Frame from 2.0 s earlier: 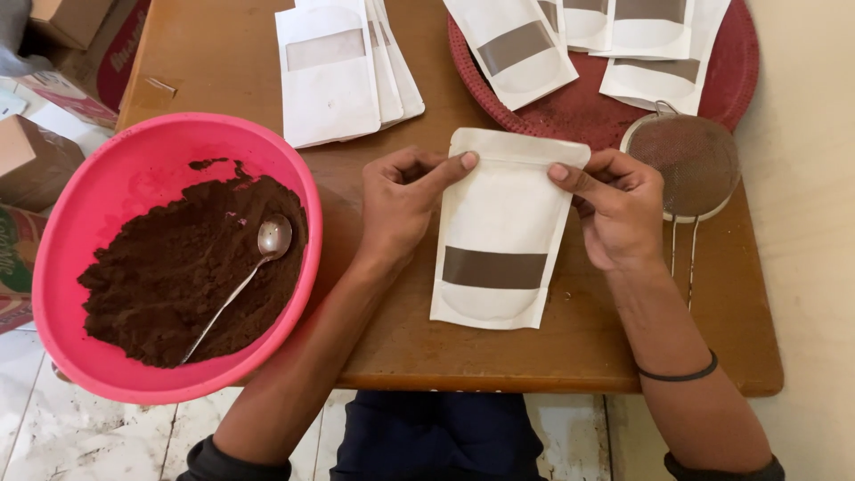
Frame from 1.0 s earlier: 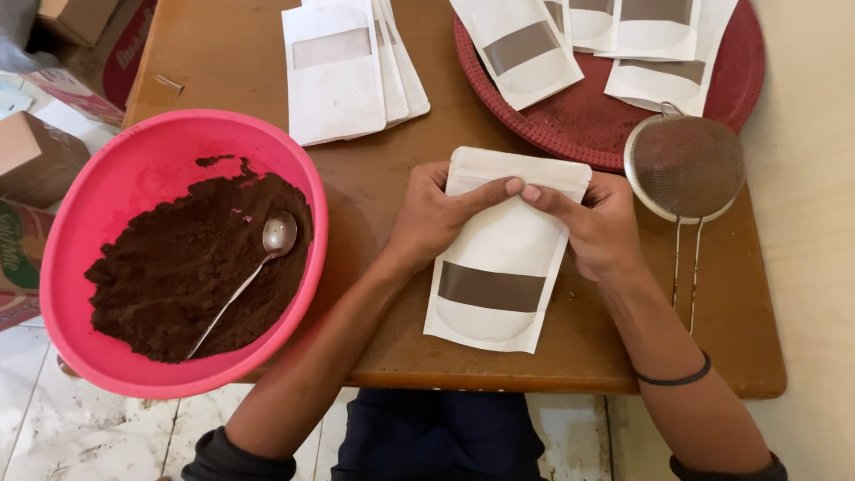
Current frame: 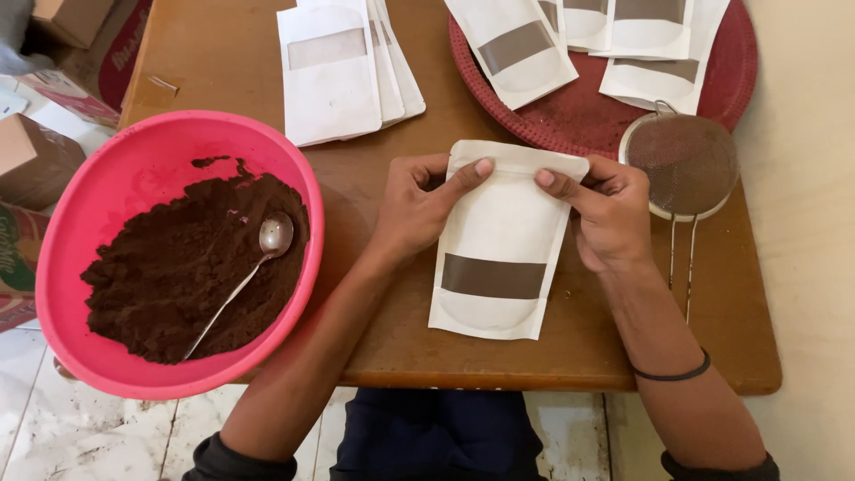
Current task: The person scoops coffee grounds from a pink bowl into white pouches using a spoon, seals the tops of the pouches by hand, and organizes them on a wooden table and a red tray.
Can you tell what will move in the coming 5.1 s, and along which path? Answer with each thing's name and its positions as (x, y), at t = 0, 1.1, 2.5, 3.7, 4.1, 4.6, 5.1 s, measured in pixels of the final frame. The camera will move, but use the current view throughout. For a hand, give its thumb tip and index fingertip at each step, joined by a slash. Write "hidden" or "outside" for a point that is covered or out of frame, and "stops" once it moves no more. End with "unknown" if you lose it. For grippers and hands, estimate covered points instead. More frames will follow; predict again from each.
white window pouch filled with coffee: (502, 240) (522, 184) (516, 138) (495, 151) (483, 138) (502, 111) (508, 114)
left hand: (489, 166)/(481, 183) (523, 221)/(507, 194) (507, 190)/(499, 196) (501, 176)/(503, 145) (475, 163)/(512, 184) (514, 211)/(501, 191) (505, 178)/(489, 187)
right hand: (535, 173)/(549, 169) (569, 149)/(559, 163) (544, 157)/(535, 165) (501, 213)/(488, 166) (503, 204)/(554, 112) (507, 204)/(523, 163) (511, 199)/(519, 174)

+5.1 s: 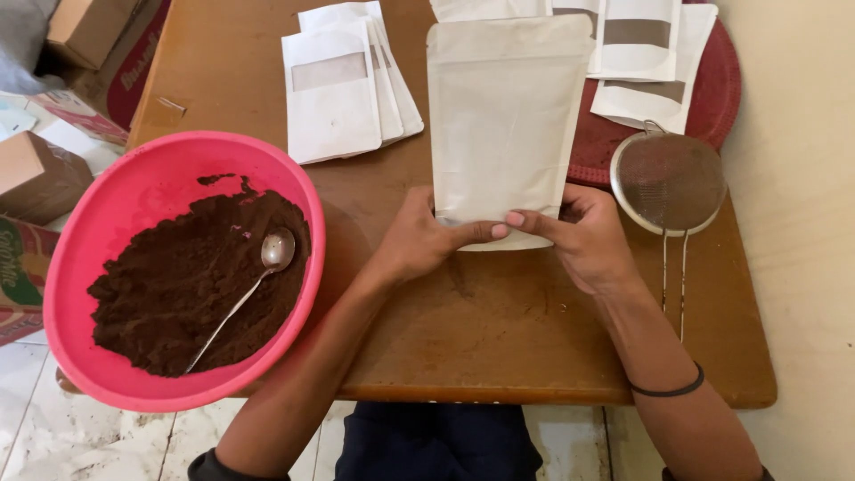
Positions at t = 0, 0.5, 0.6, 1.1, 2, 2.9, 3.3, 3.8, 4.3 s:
white window pouch filled with coffee: (505, 134) (511, 130) (512, 128) (504, 151) (507, 207) (497, 258) (498, 270) (498, 252) (542, 219)
left hand: (502, 195)/(487, 203) (504, 188)/(483, 227) (499, 179)/(488, 221) (508, 190)/(494, 222) (516, 230)/(498, 218) (522, 217)/(496, 219) (507, 195)/(482, 217) (479, 182)/(462, 198) (470, 109)/(479, 120)
right hand: (509, 215)/(517, 191) (535, 182)/(526, 179) (536, 181)/(526, 177) (523, 191)/(521, 181) (507, 220)/(517, 198) (515, 196)/(517, 206) (509, 203)/(519, 208) (536, 183)/(538, 182) (582, 253)/(522, 240)

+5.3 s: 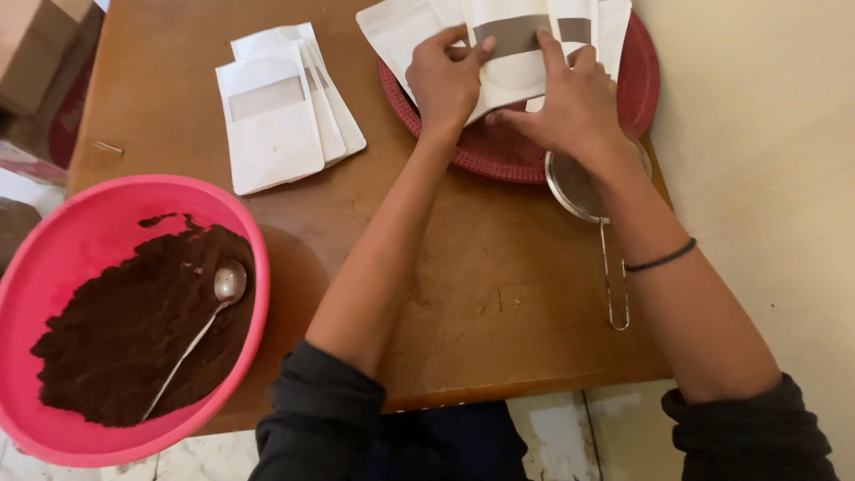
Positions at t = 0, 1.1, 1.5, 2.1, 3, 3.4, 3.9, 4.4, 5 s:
white window pouch filled with coffee: (512, 43) (475, 62) stops
white pouch with clear window: (270, 123) (270, 123) (256, 120) (335, 126) (237, 372) (183, 462) outside outside outside
pink bowl of coffee grounds: (131, 318) (131, 318) (131, 318) (131, 318) (131, 318) (120, 332) (269, 312) (447, 296) (452, 302)
left hand: (493, 43)/(476, 54) (334, 112)/(319, 91) (325, 160)/(262, 144) (379, 226)/(316, 136) (339, 452)/(243, 292) outside/(181, 356) outside/(266, 337) outside/(396, 355) outside/(357, 447)
right hand: (490, 119)/(543, 35) (414, 112)/(411, 103) (317, 147)/(324, 149) (392, 128)/(396, 109) (321, 244)/(318, 270) (239, 290)/(256, 307) (375, 286)/(391, 291) (550, 283)/(565, 296) outside/(504, 438)

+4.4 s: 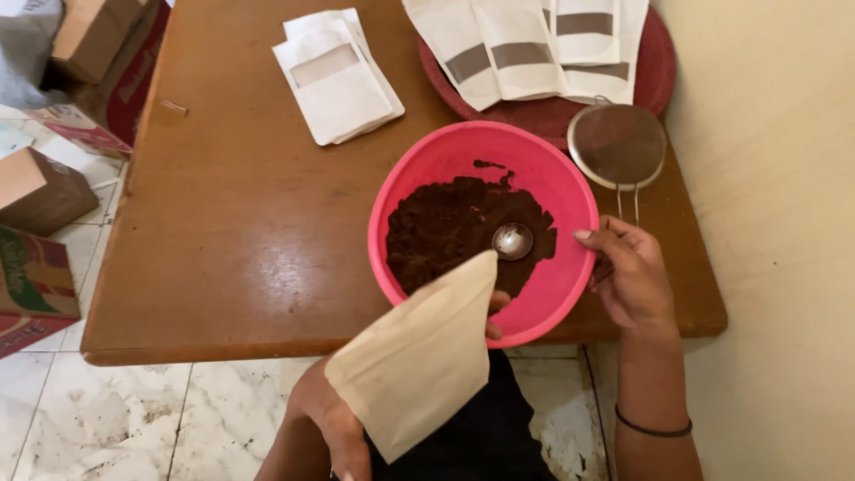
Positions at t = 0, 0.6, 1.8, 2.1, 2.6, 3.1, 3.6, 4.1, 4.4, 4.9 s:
white pouch with clear window: (417, 354) (400, 452) (260, 353) (289, 342) (326, 270) (340, 263) (334, 263) (326, 290) (348, 262) (354, 247)
left hand: (410, 411)/(459, 235) outside/(427, 299) (384, 343)/(285, 266) (398, 356)/(316, 263) (215, 277)/(244, 265) (248, 267)/(257, 264) (229, 267)/(234, 253) (414, 321)/(349, 212) (426, 329)/(359, 200) (412, 316)/(355, 192)
right hand: (575, 231)/(589, 244) (565, 338)/(547, 305) (380, 331)/(367, 342) (395, 318)/(392, 318) (404, 294)/(373, 274) (403, 278)/(407, 260) (406, 285)/(421, 258) (393, 307)/(405, 290) (464, 274)/(450, 257) (479, 290)/(472, 288)

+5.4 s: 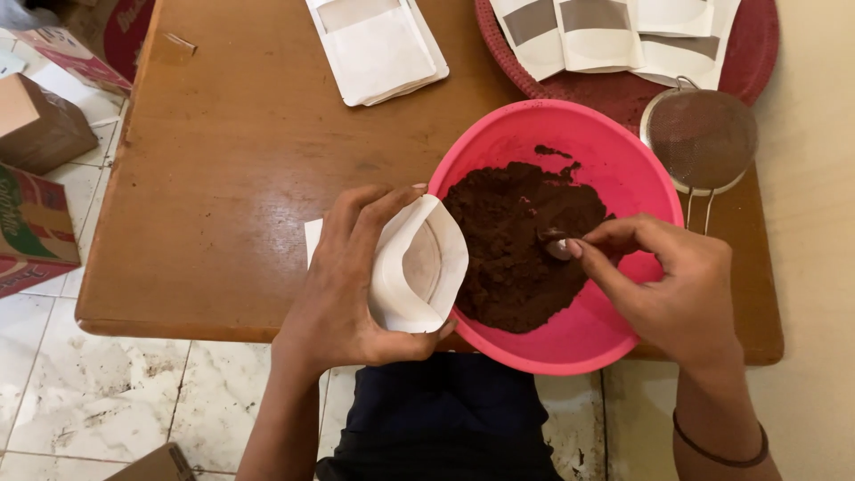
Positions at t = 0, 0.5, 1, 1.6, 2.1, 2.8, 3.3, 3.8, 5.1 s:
white pouch with clear window: (406, 263) (411, 265) (402, 270) (403, 271) (397, 270) (405, 281) (407, 285) (411, 298) (394, 295)
metal spoon: (565, 249) (499, 256) (542, 232) (576, 210) (579, 214) (613, 206) (617, 206) (583, 190) (572, 217)
left hand: (451, 334)/(418, 192) (448, 336)/(423, 195) (439, 344)/(414, 198) (440, 344)/(413, 200) (440, 344)/(410, 197) (447, 361)/(422, 204) (449, 365)/(427, 210) (461, 373)/(435, 227) (452, 367)/(439, 208)
right hand: (572, 248)/(587, 244) (506, 263)/(495, 245) (541, 258)/(542, 237) (570, 221)/(569, 203) (573, 229)/(574, 216) (621, 208)/(607, 192) (617, 217)/(616, 195) (579, 196)/(580, 179) (557, 203)/(553, 209)

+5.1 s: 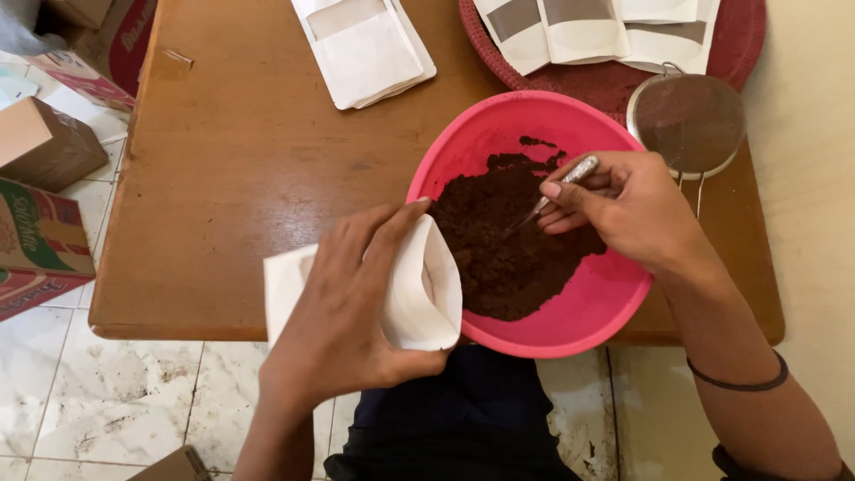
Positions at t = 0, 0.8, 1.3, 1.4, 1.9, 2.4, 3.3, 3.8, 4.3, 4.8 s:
white pouch with clear window: (381, 285) (379, 242) (411, 216) (412, 216) (430, 214) (410, 209) (318, 220) (396, 269) (407, 269) (404, 269)
metal spoon: (545, 200) (645, 162) (654, 161) (649, 161) (633, 151) (452, 221) (374, 234) (570, 179) (562, 264) (550, 245)
left hand: (441, 353)/(419, 199) (498, 278)/(482, 153) (521, 259)/(507, 145) (524, 262)/(512, 141) (537, 276)/(527, 135) (461, 276)/(392, 116) (378, 264)/(238, 141) (429, 337)/(424, 187) (440, 337)/(430, 191) (440, 334)/(422, 192)
right hand: (541, 191)/(538, 197) (667, 140)/(661, 141) (680, 140)/(672, 135) (676, 139)/(668, 137) (647, 124)/(644, 121) (479, 234)/(480, 217) (476, 282)/(453, 284) (596, 197)/(591, 198) (581, 273)/(576, 248) (567, 232)/(560, 226)

